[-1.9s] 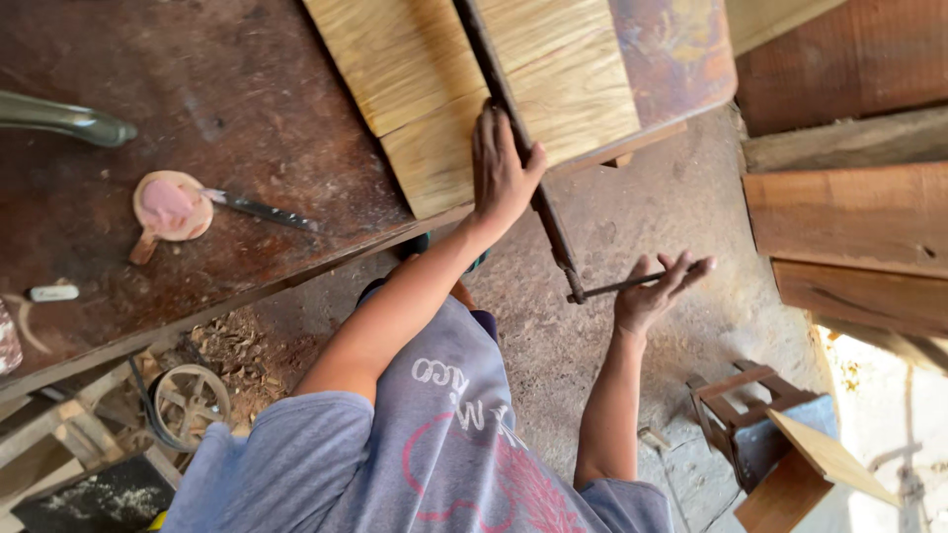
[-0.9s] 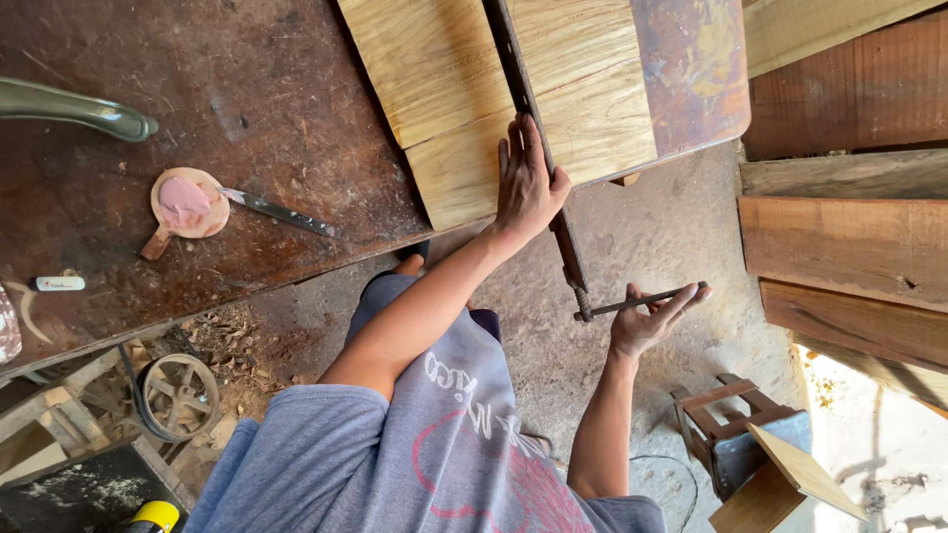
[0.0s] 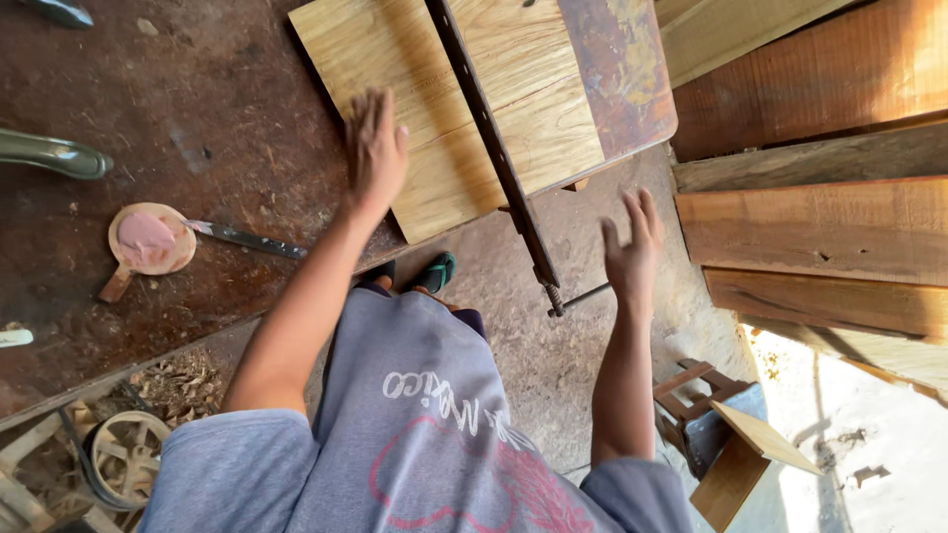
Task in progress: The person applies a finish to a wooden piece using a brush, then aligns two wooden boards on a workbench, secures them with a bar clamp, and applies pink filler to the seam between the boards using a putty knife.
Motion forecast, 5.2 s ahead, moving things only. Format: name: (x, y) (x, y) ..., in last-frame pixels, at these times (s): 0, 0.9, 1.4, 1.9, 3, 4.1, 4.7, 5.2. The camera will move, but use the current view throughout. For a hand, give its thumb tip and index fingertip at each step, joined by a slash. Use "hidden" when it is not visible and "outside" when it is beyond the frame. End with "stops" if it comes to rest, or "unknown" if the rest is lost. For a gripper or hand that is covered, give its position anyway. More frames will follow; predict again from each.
round wooden paddle with pink filler: (150, 241) (150, 241) (150, 241) (150, 241) (150, 241) (159, 220) (167, 244) (119, 227)
dark-handled putty knife: (246, 238) (246, 238) (246, 238) (246, 238) (246, 238) (259, 243) (282, 291) (456, 188)
left hand: (407, 123)/(386, 85) (540, 211)/(494, 189) (531, 217)/(514, 217) (531, 218)/(513, 218) (538, 216)/(529, 218) (170, 248)/(153, 246) (177, 278)/(165, 277) (149, 267)/(134, 271)
right hand: (611, 223)/(632, 199) (595, 269)/(611, 267) (593, 271)/(612, 279) (587, 270)/(608, 280) (580, 280)/(593, 258) (276, 264)/(261, 256) (298, 312)/(264, 296) (497, 262)/(494, 246)

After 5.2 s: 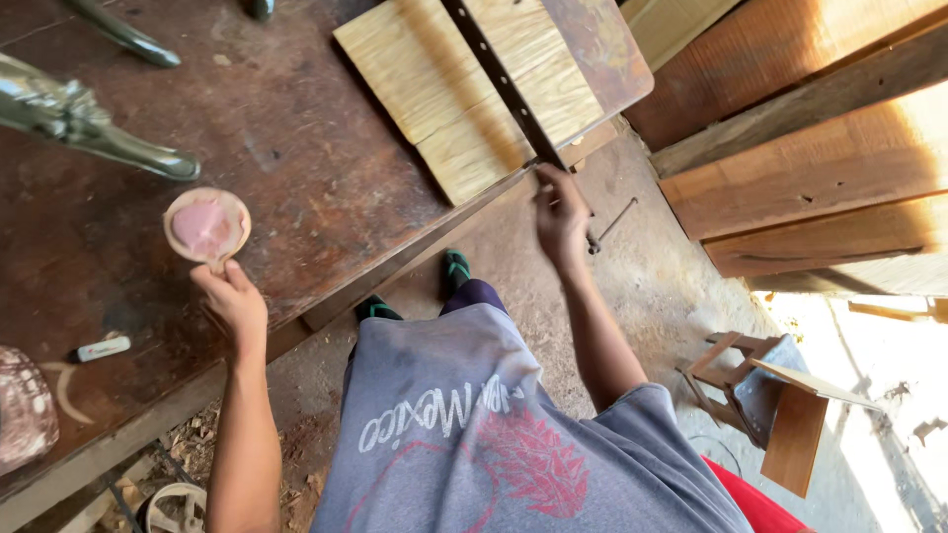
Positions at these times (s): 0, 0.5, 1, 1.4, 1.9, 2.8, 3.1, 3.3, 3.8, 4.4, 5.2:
round wooden paddle with pink filler: (207, 228) (225, 244) stops
dark-handled putty knife: (488, 151) (582, 78) (582, 75) (547, 96) (531, 113) (518, 131) (498, 139) (504, 132) (484, 137) (466, 148) (455, 152)
left hand: (232, 265)/(219, 271) (269, 305)/(236, 308) (318, 320)/(284, 325) (337, 330)/(300, 336) (342, 368)/(307, 377) (344, 326)/(321, 320) (333, 303)/(311, 288) (308, 302)/(287, 285) (337, 298)/(316, 282) (335, 304)/(313, 288) (283, 317)/(258, 306)
right hand: (542, 189)/(538, 173) (590, 92)/(589, 81) (586, 92)/(585, 77) (560, 113)/(555, 98) (559, 118)/(549, 105) (540, 146)/(536, 129) (508, 163)/(509, 139) (510, 158)/(512, 134) (497, 162)/(497, 137) (488, 169)/(479, 144) (474, 171)/(464, 153)

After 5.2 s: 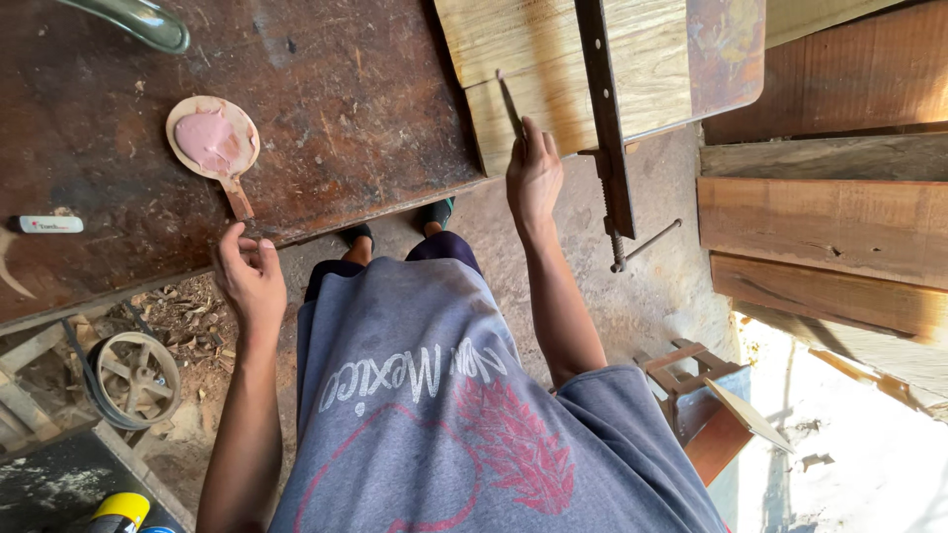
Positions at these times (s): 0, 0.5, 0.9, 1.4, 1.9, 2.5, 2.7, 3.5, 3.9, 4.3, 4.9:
round wooden paddle with pink filler: (212, 139) (212, 139) (212, 139) (212, 139) (212, 139) (212, 139) (212, 139) (212, 139) (212, 142) (210, 136) (250, 152)
dark-handled putty knife: (512, 113) (510, 114) (498, 117) (510, 110) (502, 119) (481, 124) (485, 125) (499, 112) (506, 120) (521, 117) (507, 111)
left hand: (267, 244)/(242, 226) (263, 229)/(244, 208) (263, 214)/(247, 194) (332, 187)/(322, 162) (391, 192)/(383, 161) (355, 196)/(348, 170) (366, 199)/(357, 171) (317, 200)/(302, 179) (256, 210)/(227, 210) (252, 204)/(230, 207) (273, 212)/(263, 219)
right hand: (526, 143)/(523, 118) (507, 144)/(508, 120) (501, 150)/(498, 126) (515, 147)/(508, 122) (508, 146)/(505, 122) (485, 156)/(485, 130) (492, 156)/(487, 130) (510, 139)/(504, 114) (509, 140)/(508, 121) (523, 141)/(524, 121) (506, 134)/(507, 117)

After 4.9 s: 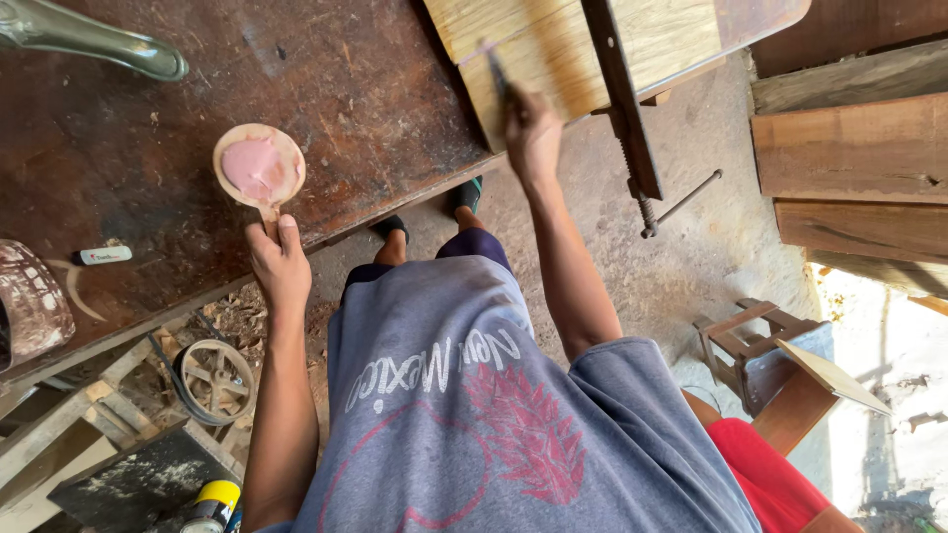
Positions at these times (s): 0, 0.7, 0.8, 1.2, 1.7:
round wooden paddle with pink filler: (259, 167) (328, 143) (328, 148) (322, 167) (275, 164)
dark-handled putty knife: (502, 83) (444, 127) (402, 154) (362, 178) (392, 166)
left hand: (287, 222)/(280, 230) (336, 199)/(323, 202) (332, 201)/(320, 206) (327, 209)/(318, 216) (292, 209)/(285, 219)
right hand: (505, 107)/(503, 89) (474, 144)/(463, 129) (432, 162)/(418, 151) (391, 188)/(377, 180) (414, 185)/(376, 167)

